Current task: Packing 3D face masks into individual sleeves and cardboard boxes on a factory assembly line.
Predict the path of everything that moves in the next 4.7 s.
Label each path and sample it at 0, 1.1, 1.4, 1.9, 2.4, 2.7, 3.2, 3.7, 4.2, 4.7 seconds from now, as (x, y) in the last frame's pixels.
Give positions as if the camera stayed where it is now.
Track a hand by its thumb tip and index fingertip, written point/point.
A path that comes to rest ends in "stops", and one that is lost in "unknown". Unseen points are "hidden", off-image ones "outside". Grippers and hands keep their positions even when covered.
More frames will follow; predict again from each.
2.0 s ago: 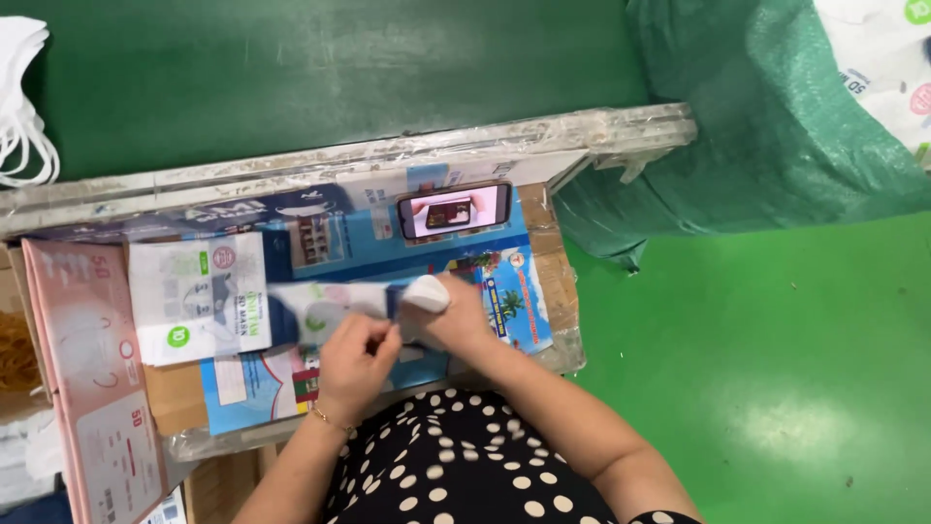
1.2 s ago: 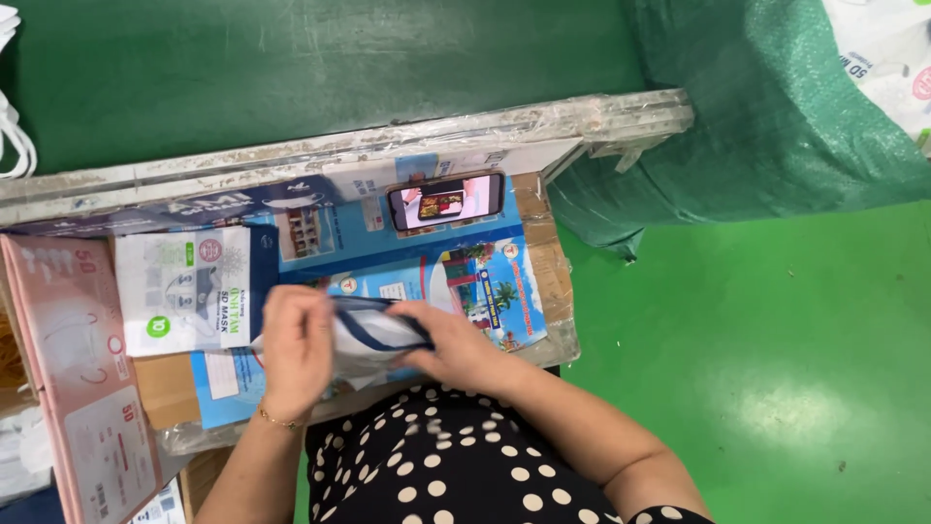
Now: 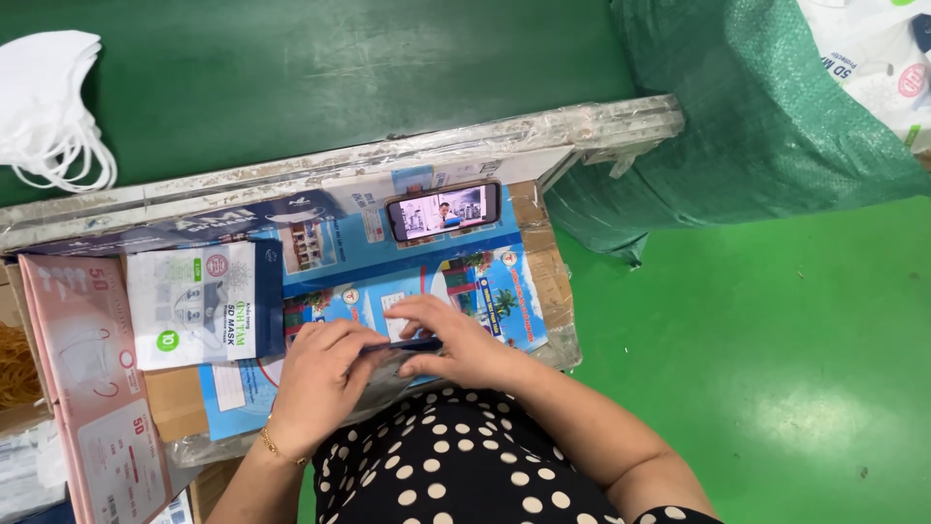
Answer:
white and navy mask pouch: (393, 371) (450, 255) hidden hidden hidden hidden hidden hidden hidden hidden
stack of white face masks: (47, 99) (47, 99) (44, 74) (231, 170) (387, 305) (397, 301) (382, 328) (565, 332) (376, 331) (396, 283)
white and navy mask pouch: (205, 304) (205, 304) (205, 304) (205, 304) (205, 304) (205, 304) (205, 304) (200, 301) (196, 301) (321, 290)
left hand: (375, 356)/(379, 343) (306, 292)/(286, 253) (192, 144)/(100, 42) (210, 226)/(213, 198) (377, 359)/(341, 276) (385, 331)/(399, 274) (377, 339)/(388, 279) (278, 307)/(265, 281) (276, 282)/(265, 289) (380, 314)/(367, 318)
right hand: (405, 370)/(390, 318) (537, 263)/(540, 252) (532, 237)/(519, 221) (447, 315)/(443, 279) (426, 332)/(415, 287) (419, 328)/(411, 286) (406, 340)/(400, 314) (477, 318)/(454, 305) (422, 328)/(401, 313) (399, 285)/(404, 273)

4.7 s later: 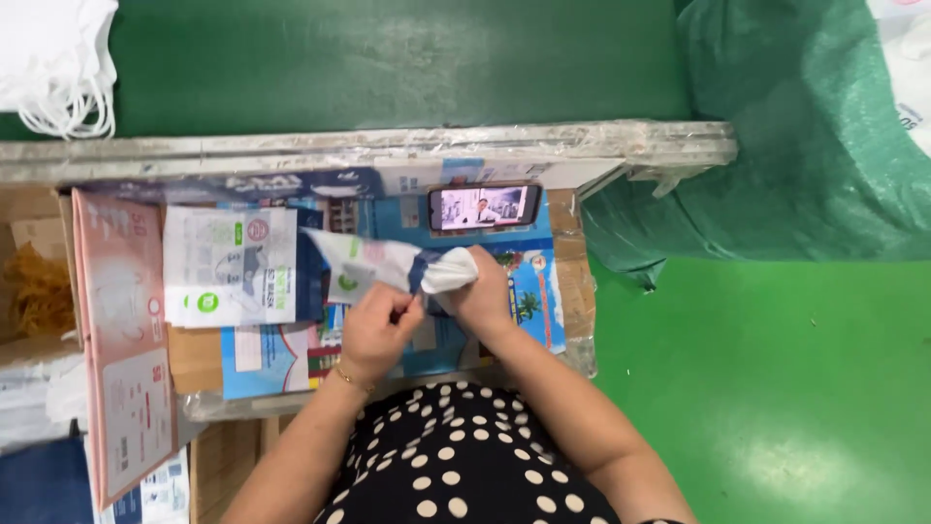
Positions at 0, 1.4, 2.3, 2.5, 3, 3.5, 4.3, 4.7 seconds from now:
white and navy mask pouch: (371, 266) (430, 341) hidden hidden hidden hidden hidden hidden
stack of white face masks: (61, 55) (61, 55) (326, 115) (433, 254) (440, 304) (576, 333) (402, 320) (435, 296)
white and navy mask pouch: (242, 265) (242, 265) (242, 265) (242, 265) (242, 265) (239, 260) (322, 278) (370, 294)
left hand: (416, 299)/(403, 300) (421, 325)/(421, 310) (304, 141)/(307, 114) (407, 282)/(400, 237) (425, 325)/(437, 264) (315, 278)/(310, 255) (388, 299)/(378, 298) (395, 295)/(387, 278)
right hand: (436, 273)/(444, 262) (446, 328)/(443, 318) (505, 281)/(528, 223) (449, 277)/(457, 242) (424, 336)/(425, 285) (483, 310)/(469, 284) (425, 303)/(426, 286) (427, 326)/(418, 312)

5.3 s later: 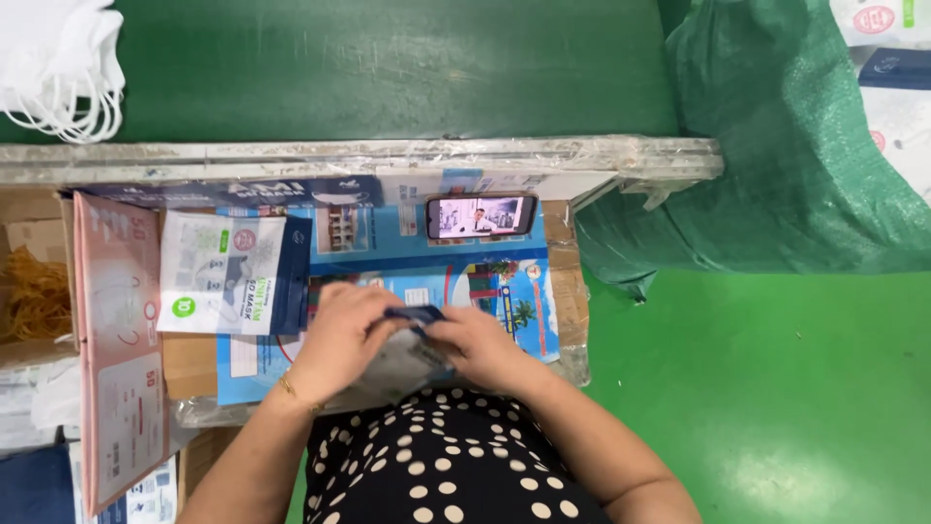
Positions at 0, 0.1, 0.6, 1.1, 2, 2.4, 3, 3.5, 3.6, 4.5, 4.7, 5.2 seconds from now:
white and navy mask pouch: (390, 357) (401, 354) (416, 356) hidden hidden hidden hidden hidden hidden hidden hidden hidden
stack of white face masks: (64, 61) (64, 61) (64, 61) (64, 61) (384, 258) (414, 303) (421, 286) (441, 310) (479, 379) (370, 344) (377, 352) (380, 327)
white and navy mask pouch: (234, 274) (234, 274) (234, 274) (234, 274) (234, 274) (234, 274) (234, 274) (227, 268) (220, 263) (347, 266) (371, 261) (352, 273)
left hand: (401, 322)/(399, 306) (401, 325)/(401, 314) (407, 333)/(409, 322) (271, 207)/(229, 166) (339, 267)/(354, 252) (391, 327)/(387, 250) (407, 313)/(410, 254) (318, 288)/(319, 253) (279, 275)/(270, 248) (370, 318)/(365, 321) (385, 314)/(380, 291) (397, 331)/(383, 298)
right hand: (434, 347)/(428, 332) (430, 351)/(425, 325) (448, 338)/(448, 330) (594, 247)/(587, 235) (471, 251)/(440, 229) (426, 318)/(434, 263) (424, 320)/(427, 284) (457, 329)/(444, 310) (521, 346)/(499, 342) (388, 353)/(387, 325) (389, 366)/(382, 340) (391, 333)/(399, 308)

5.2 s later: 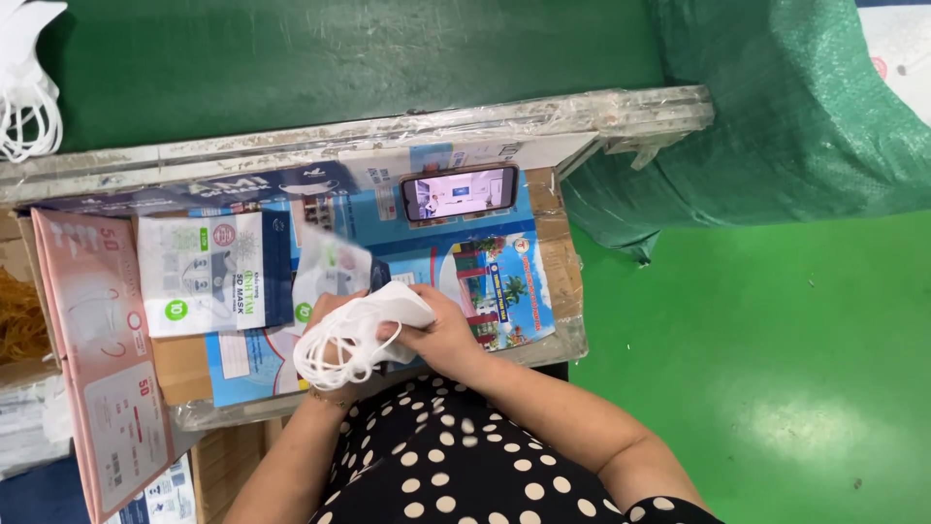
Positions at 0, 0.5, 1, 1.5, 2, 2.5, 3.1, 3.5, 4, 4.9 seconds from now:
stack of white face masks: (367, 327) (416, 291) hidden hidden hidden hidden hidden hidden hidden hidden
white and navy mask pouch: (335, 274) (320, 292) (386, 335) (385, 352) (409, 352) hidden hidden hidden hidden hidden
stack of white face masks: (26, 73) (26, 73) (26, 73) (26, 73) hidden hidden (47, 52) (250, 148) (380, 289) (388, 299)
left hand: (388, 328)/(372, 296) (389, 308)/(382, 308) (395, 330)/(402, 325) (376, 330)/(378, 313) (386, 336)/(384, 323) (343, 311)/(340, 291) (155, 111)/(55, 36) (262, 202)/(266, 165) (370, 338)/(381, 256) (395, 323)/(387, 257)
right hand: (381, 332)/(388, 304) (403, 314)/(397, 298) (424, 355)/(418, 335) (415, 344)/(405, 328) (426, 330)/(438, 321) (766, 122)/(733, 102) (429, 313)/(428, 304) (446, 269)/(442, 228) (407, 314)/(418, 246) (403, 322)/(397, 276)

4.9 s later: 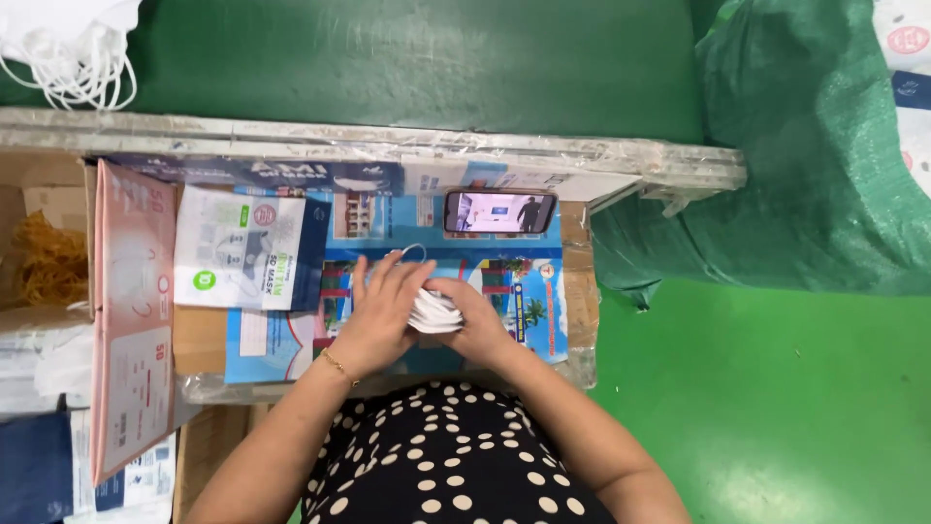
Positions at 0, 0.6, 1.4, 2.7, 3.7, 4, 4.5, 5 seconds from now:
stack of white face masks: (432, 309) (629, 414) (394, 321) hidden hidden hidden hidden hidden
white and navy mask pouch: (250, 250) (247, 251) (342, 270) (421, 356) hidden hidden hidden hidden
stack of white face masks: (73, 38) (73, 38) (73, 38) (73, 38) (73, 38) (174, 22) (321, 96) (426, 302)
left hand: (422, 332)/(429, 267) (317, 267)/(305, 242) (404, 320)/(392, 302) (407, 323)/(406, 308) (369, 271)/(345, 222) (272, 87)/outside (309, 152)/(302, 111) (401, 344)/(380, 249)
right hand: (428, 332)/(431, 287) (483, 326)/(475, 310) (416, 316)/(425, 291) (442, 348)/(434, 318) (635, 221)/(628, 212) (476, 300)/(473, 287) (476, 305)/(478, 274) (444, 325)/(438, 288)

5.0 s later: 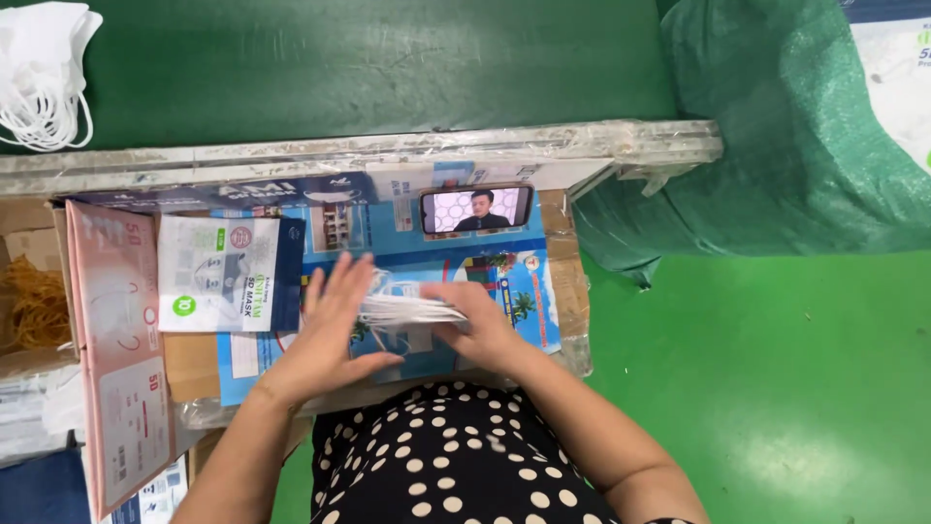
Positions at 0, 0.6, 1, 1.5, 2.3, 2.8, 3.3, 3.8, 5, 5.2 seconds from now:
stack of white face masks: (410, 309) (422, 324) (427, 332) (425, 330) (425, 329) (425, 330) (424, 330) (547, 415) (394, 309) (426, 290)
white and navy mask pouch: (230, 274) (230, 274) (230, 274) (230, 274) (230, 274) (230, 274) (230, 274) (225, 270) (327, 256) (339, 282)
left hand: (390, 352)/(358, 259) (397, 325)/(417, 284) (407, 333)/(427, 295) (401, 339)/(416, 292) (401, 341)/(415, 293) (400, 343)/(414, 293) (399, 343)/(412, 293) (305, 279)/(300, 251) (373, 293)/(363, 291) (393, 309)/(382, 307)
right hand: (434, 328)/(424, 292) (426, 333)/(415, 311) (428, 331)/(416, 314) (426, 332)/(413, 311) (423, 334)/(413, 310) (423, 332)/(412, 309) (424, 329)/(413, 309) (517, 380)/(477, 368) (403, 315)/(411, 289) (418, 303)/(423, 286)

